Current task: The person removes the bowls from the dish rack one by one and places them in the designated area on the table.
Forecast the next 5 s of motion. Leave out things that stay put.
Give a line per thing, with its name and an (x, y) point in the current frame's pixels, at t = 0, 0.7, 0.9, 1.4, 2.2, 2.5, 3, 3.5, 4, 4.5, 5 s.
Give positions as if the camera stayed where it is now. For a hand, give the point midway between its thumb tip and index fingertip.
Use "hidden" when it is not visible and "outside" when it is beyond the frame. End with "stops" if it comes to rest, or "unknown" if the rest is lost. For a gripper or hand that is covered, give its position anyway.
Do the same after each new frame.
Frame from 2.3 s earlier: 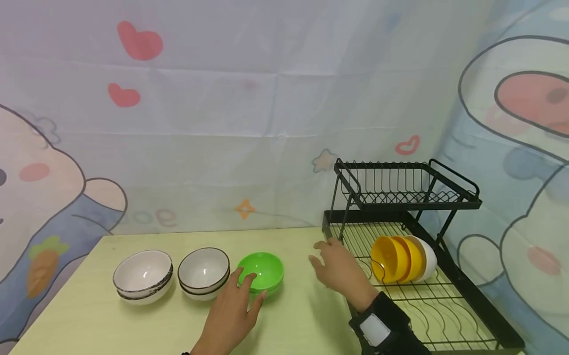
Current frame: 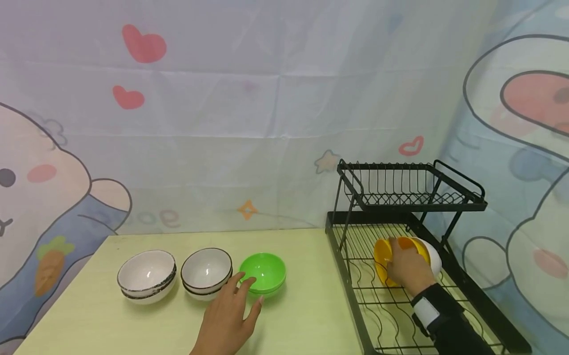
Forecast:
yellow plastic bowl: (387, 259) (384, 250) (382, 248) (377, 249) (385, 250) (378, 252) (362, 258) (332, 266) (297, 281) (279, 290) (274, 296)
left hand: (268, 281) (268, 280) (268, 280) (266, 278) (265, 277) (265, 277) (268, 273) (270, 272) (273, 271) (270, 269) (265, 273)
right hand: (390, 245) (385, 243) (383, 242) (380, 242) (386, 243) (380, 243) (364, 247) (337, 255) (306, 268) (293, 275) (288, 279)

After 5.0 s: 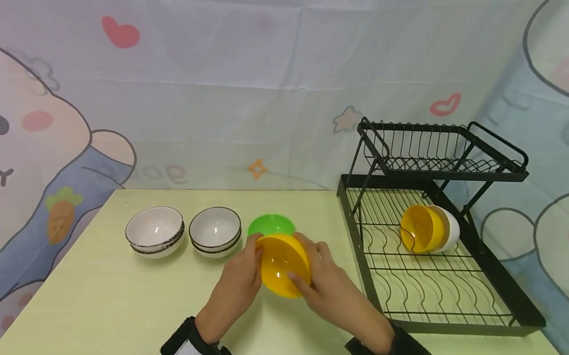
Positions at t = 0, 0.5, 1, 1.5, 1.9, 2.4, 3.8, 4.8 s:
yellow plastic bowl: (284, 264) (278, 266) (254, 275) (224, 283) (192, 287) (173, 284) (164, 279) (164, 279)
left hand: (274, 240) (268, 242) (249, 249) (219, 259) (189, 267) (168, 270) (167, 247) (230, 243)
right hand: (298, 247) (294, 252) (301, 249) (304, 249) (309, 248) (313, 250) (323, 249) (367, 233)

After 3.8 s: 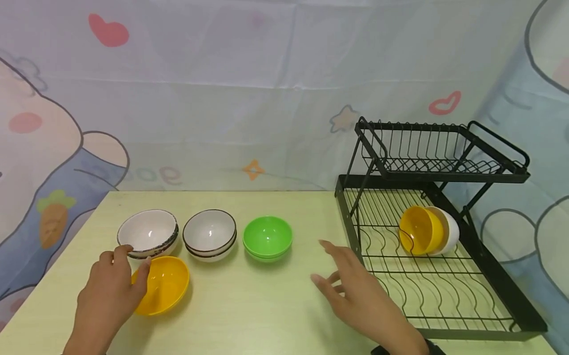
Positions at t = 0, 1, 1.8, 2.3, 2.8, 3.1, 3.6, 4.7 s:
left hand: (159, 251) (224, 247) (238, 251) (251, 255) (254, 257) (259, 259) (260, 261) (263, 263)
right hand: (320, 252) (365, 236) (419, 219) (423, 219) (422, 219) (420, 219) (411, 219) (412, 220)

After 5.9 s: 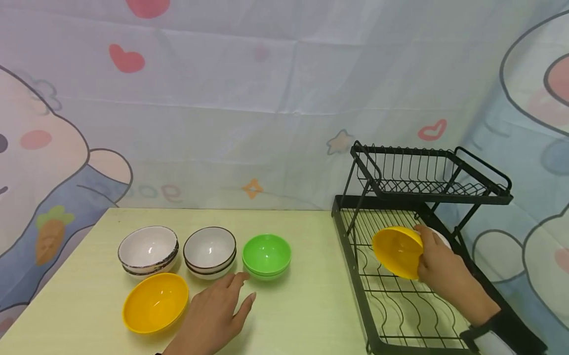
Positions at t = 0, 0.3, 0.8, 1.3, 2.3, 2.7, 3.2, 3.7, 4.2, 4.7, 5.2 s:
yellow plastic bowl: (398, 252) (387, 252) (368, 253) (338, 258) (279, 282) (270, 290) (261, 297) (255, 297) (231, 287) (202, 283) (171, 284)
left hand: (262, 278) (261, 276) (262, 273) (264, 272) (266, 266) (263, 265) (254, 273) (245, 271) (221, 267) (192, 265) (163, 270)
right hand: (415, 238) (406, 238) (388, 239) (361, 243) (308, 262) (297, 269) (286, 273) (277, 274) (278, 274) (283, 277) (284, 280)

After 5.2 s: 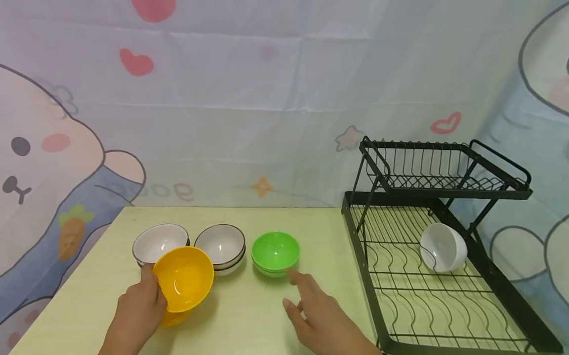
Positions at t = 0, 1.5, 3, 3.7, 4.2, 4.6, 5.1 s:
yellow plastic bowl: (183, 279) (172, 293) stops
left hand: (176, 266) (163, 295) (229, 268) (250, 272) (254, 272) (257, 275) (261, 276)
right hand: (292, 276) (292, 282) (368, 250) (439, 240) (459, 240) (460, 243) (456, 237)

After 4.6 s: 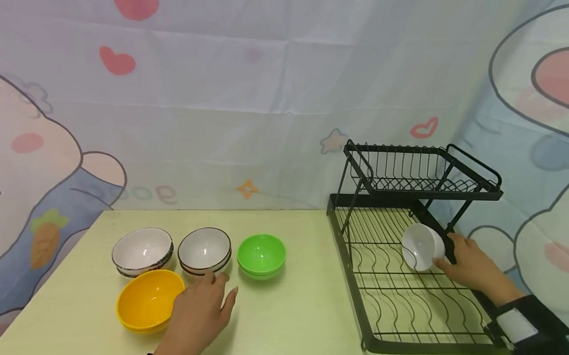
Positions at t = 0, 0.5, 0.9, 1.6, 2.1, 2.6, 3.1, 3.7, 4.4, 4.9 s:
plain white bowl: (423, 247) (423, 247) (423, 247) (421, 248) (422, 248) (427, 249) (430, 248) (426, 249) (415, 255) (376, 259)
right hand: (439, 242) (435, 237) (428, 234) (421, 234) (419, 233) (424, 234) (430, 233) (437, 235) (430, 237) (394, 240)

